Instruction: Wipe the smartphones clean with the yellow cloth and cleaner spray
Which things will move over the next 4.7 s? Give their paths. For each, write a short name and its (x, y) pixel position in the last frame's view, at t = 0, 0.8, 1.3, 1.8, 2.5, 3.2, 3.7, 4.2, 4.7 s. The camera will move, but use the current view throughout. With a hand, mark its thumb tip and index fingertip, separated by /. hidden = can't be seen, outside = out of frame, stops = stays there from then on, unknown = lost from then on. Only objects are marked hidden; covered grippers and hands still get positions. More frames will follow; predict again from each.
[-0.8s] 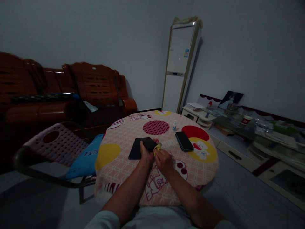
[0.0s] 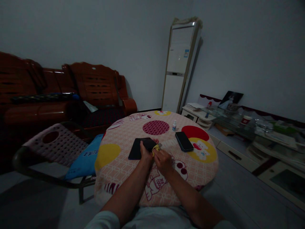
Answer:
small yellow cloth: (156, 149) (157, 149) (157, 149) (157, 149) (157, 149) (158, 148) (159, 148) (159, 148) (163, 147)
right hand: (156, 154)/(152, 151) (156, 154)/(153, 150) (157, 154)/(153, 151) (156, 154)/(152, 151) (157, 154)/(153, 151) (159, 153)/(156, 150) (160, 152)/(156, 149) (159, 152)/(155, 149) (165, 150)/(160, 147)

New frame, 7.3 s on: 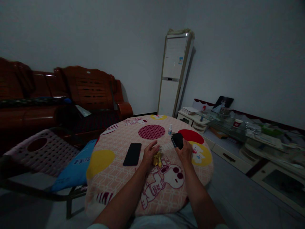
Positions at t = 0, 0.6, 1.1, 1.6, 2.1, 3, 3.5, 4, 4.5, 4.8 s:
dark smartphone with white sticker: (132, 154) (132, 154) (132, 154) (137, 155) (149, 152) (157, 156) (157, 155) (158, 162) (157, 156) (152, 151)
small yellow cloth: (158, 159) (158, 159) (158, 159) (156, 158) (163, 152) (156, 152) (154, 154) (161, 148) (162, 148) (153, 157)
right hand: (179, 147)/(183, 139) (178, 147)/(182, 140) (159, 155)/(160, 152) (155, 161)/(155, 156) (165, 152)/(161, 148) (158, 156)/(154, 152) (156, 158)/(152, 154) (162, 151)/(158, 146) (164, 152)/(160, 148) (156, 161)/(151, 159)

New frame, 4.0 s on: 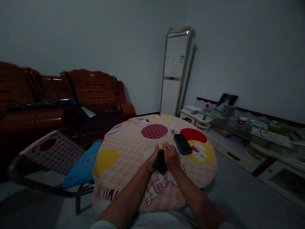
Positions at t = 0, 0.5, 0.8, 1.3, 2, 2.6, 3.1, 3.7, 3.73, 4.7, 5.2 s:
dark smartphone with white sticker: (161, 160) (160, 155) (155, 150) (158, 153) (160, 158) (159, 152) (154, 149) (152, 148) (152, 148) (159, 154) (158, 159)
small yellow cloth: (163, 146) (165, 147) (156, 155) (162, 149) (164, 146) (154, 154) (151, 157) (150, 159) (151, 158) (165, 147) (162, 147)
left hand: (158, 145)/(169, 150) (155, 144)/(165, 148) (147, 142)/(159, 145) (154, 143)/(162, 145) (161, 146)/(166, 148) (151, 143)/(161, 148) (144, 142)/(156, 142) (144, 142)/(157, 143) (144, 142)/(156, 143) (156, 145)/(165, 148) (158, 144)/(165, 149)
right hand: (165, 150)/(161, 145) (166, 150)/(162, 147) (159, 160)/(154, 157) (164, 153)/(159, 149) (166, 149)/(163, 144) (156, 158)/(151, 153) (155, 163)/(148, 159) (154, 164)/(147, 159) (154, 163)/(148, 159) (167, 149)/(163, 145) (164, 150)/(159, 144)

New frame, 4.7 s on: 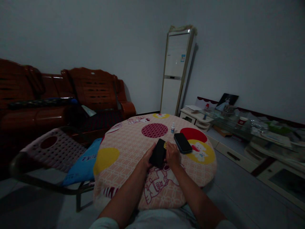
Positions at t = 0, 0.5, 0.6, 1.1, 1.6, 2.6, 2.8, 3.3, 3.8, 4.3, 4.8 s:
dark smartphone with white sticker: (159, 153) (158, 158) (158, 157) (157, 149) (159, 156) (159, 155) (158, 154) (154, 149) (158, 158) (155, 149) (155, 150)
small yellow cloth: (165, 146) (162, 146) (159, 147) (150, 160) (166, 146) (166, 145) (165, 145) (155, 155) (162, 145) (152, 158) (160, 150)
left hand: (156, 144)/(165, 147) (158, 143)/(166, 148) (156, 143)/(163, 149) (149, 141)/(160, 147) (159, 146)/(165, 148) (158, 145)/(164, 148) (158, 145)/(164, 148) (149, 142)/(159, 145) (155, 142)/(165, 146) (147, 141)/(159, 146) (152, 144)/(155, 145)
right hand: (167, 148)/(163, 144) (164, 149)/(159, 143) (162, 151)/(156, 146) (153, 166)/(147, 162) (168, 148)/(163, 145) (168, 148)/(164, 143) (168, 148)/(164, 143) (159, 159)/(153, 155) (164, 149)/(159, 144) (155, 164)/(149, 160) (163, 154)/(158, 150)

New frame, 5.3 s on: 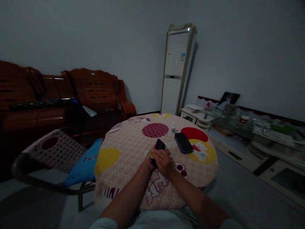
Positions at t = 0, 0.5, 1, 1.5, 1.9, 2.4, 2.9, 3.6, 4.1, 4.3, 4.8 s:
dark smartphone with white sticker: (158, 152) (162, 158) (162, 159) (161, 159) (161, 159) (160, 155) (160, 156) (160, 155) (157, 152) (159, 154) (155, 151)
small yellow cloth: (152, 154) (165, 144) (164, 144) (164, 144) (164, 144) (164, 146) (164, 145) (164, 144) (159, 151) (163, 146) (156, 154)
left hand: (160, 149)/(165, 149) (161, 146)/(169, 150) (163, 146)/(169, 151) (162, 145)/(168, 153) (162, 145)/(169, 152) (158, 143)/(166, 150) (160, 143)/(166, 152) (160, 144)/(166, 151) (154, 142)/(164, 146) (156, 143)/(165, 147) (151, 141)/(162, 145)
right hand: (157, 159)/(150, 154) (167, 148)/(163, 143) (166, 149)/(162, 142) (166, 149)/(162, 143) (167, 150)/(162, 143) (167, 151)/(162, 145) (167, 150)/(162, 144) (167, 149)/(163, 143) (164, 155)/(157, 151) (166, 151)/(161, 146) (160, 159)/(153, 155)

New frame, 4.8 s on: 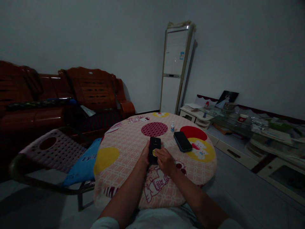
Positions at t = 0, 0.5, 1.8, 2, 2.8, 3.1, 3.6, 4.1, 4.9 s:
dark smartphone with white sticker: (154, 150) (154, 149) (148, 146) (150, 146) (156, 152) (156, 152) (149, 148) (150, 147) (152, 148)
small yellow cloth: (155, 153) (153, 154) (154, 156) (148, 159) (161, 146) (160, 147) (149, 159) (156, 154) (155, 155)
left hand: (150, 141)/(161, 144) (150, 141)/(161, 144) (141, 139)/(153, 138) (142, 139)/(154, 139) (154, 142)/(161, 144) (153, 142)/(160, 145) (144, 140)/(154, 140) stops
right hand: (159, 158)/(152, 154) (157, 159)/(150, 155) (157, 161)/(151, 158) (153, 164)/(146, 160) (163, 151)/(158, 146) (163, 152)/(157, 148) (154, 164)/(147, 161) (160, 158)/(154, 154) (159, 159)/(153, 156)

